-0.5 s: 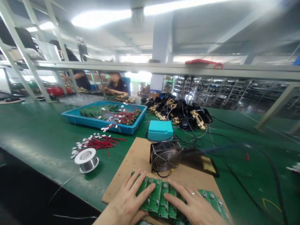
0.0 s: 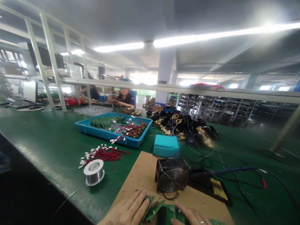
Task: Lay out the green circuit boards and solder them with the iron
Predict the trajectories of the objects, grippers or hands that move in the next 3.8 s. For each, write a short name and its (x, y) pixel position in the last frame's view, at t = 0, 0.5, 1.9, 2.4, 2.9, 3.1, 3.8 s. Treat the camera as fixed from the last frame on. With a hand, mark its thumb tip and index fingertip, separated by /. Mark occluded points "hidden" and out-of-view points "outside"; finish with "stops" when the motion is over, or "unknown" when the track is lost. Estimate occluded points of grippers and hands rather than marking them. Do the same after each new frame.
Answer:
stack of green circuit boards: (151, 209) (122, 194) (119, 206) (125, 200) (127, 201) (124, 206) (123, 206)
left hand: (140, 214)/(151, 201) (126, 185)/(127, 185) (127, 195)/(127, 176) unknown

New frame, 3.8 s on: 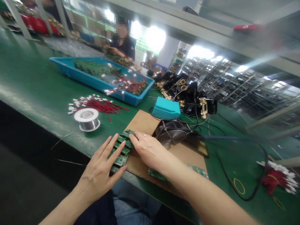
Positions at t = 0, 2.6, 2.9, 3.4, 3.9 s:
stack of green circuit boards: (157, 174) (154, 172) (157, 175) (157, 175) (158, 168)
stack of green circuit boards: (198, 171) (198, 171) (198, 171) (198, 171) (198, 184)
left hand: (123, 162)/(124, 142) (161, 156)/(154, 150) (160, 184)/(167, 163) (152, 189)/(166, 168) (153, 183)/(165, 163)
right hand: (137, 141)/(131, 139) (157, 197)/(161, 165) (155, 198)/(160, 161) (220, 192)/(213, 172) (215, 197)/(207, 173)

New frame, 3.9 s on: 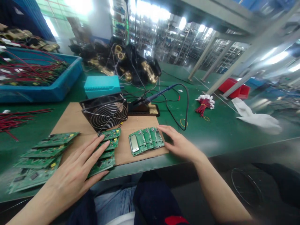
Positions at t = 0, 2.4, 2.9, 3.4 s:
right hand: (165, 140)/(156, 127) (146, 122)/(147, 125) (146, 121)/(147, 123) (147, 130)/(148, 122)

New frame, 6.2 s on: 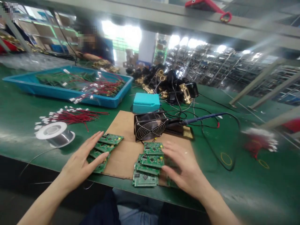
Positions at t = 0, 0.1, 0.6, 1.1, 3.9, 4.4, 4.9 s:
stack of green circuit boards: (104, 151) (106, 152) (117, 155) stops
blue soldering iron: (189, 121) (189, 121) (189, 121) (189, 121) (181, 145) (167, 141) (166, 142)
thin silver solder wire: (45, 182) (45, 182) (45, 182) (45, 182) hidden hidden (128, 165)
left hand: (105, 151)/(102, 132) (110, 153)/(107, 134) (116, 156)/(111, 137) unknown
right hand: (165, 163)/(162, 150) (156, 168)/(155, 152) (159, 164)/(153, 158) (159, 162)/(153, 158) (183, 141)/(180, 142) (168, 135)/(166, 139) (168, 135)/(166, 139)

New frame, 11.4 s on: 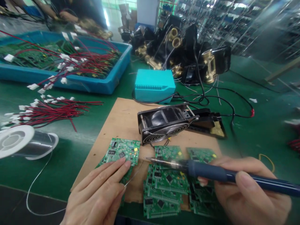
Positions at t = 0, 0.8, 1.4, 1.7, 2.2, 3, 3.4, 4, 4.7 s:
stack of green circuit boards: (120, 159) (110, 176) stops
blue soldering iron: (218, 174) (216, 181) (197, 192) (195, 192) (196, 193) (193, 193) (197, 194) stops
thin silver solder wire: (128, 182) (100, 195) (111, 208) (112, 208) (112, 214) (112, 211) stops
left hand: (116, 184)/(124, 189) (88, 203)/(86, 207) (103, 218)/outside (105, 219)/outside (103, 223)/outside (103, 220)/outside (106, 218)/outside (107, 217)/outside (111, 215)/outside
right hand: (230, 166)/(223, 168) (227, 178)/(218, 177) (205, 191)/(196, 186) (202, 189)/(195, 187) (207, 191)/(197, 188) (197, 192)/(192, 188) (206, 192)/(196, 188) (203, 194)/(194, 190) (207, 192)/(199, 192)

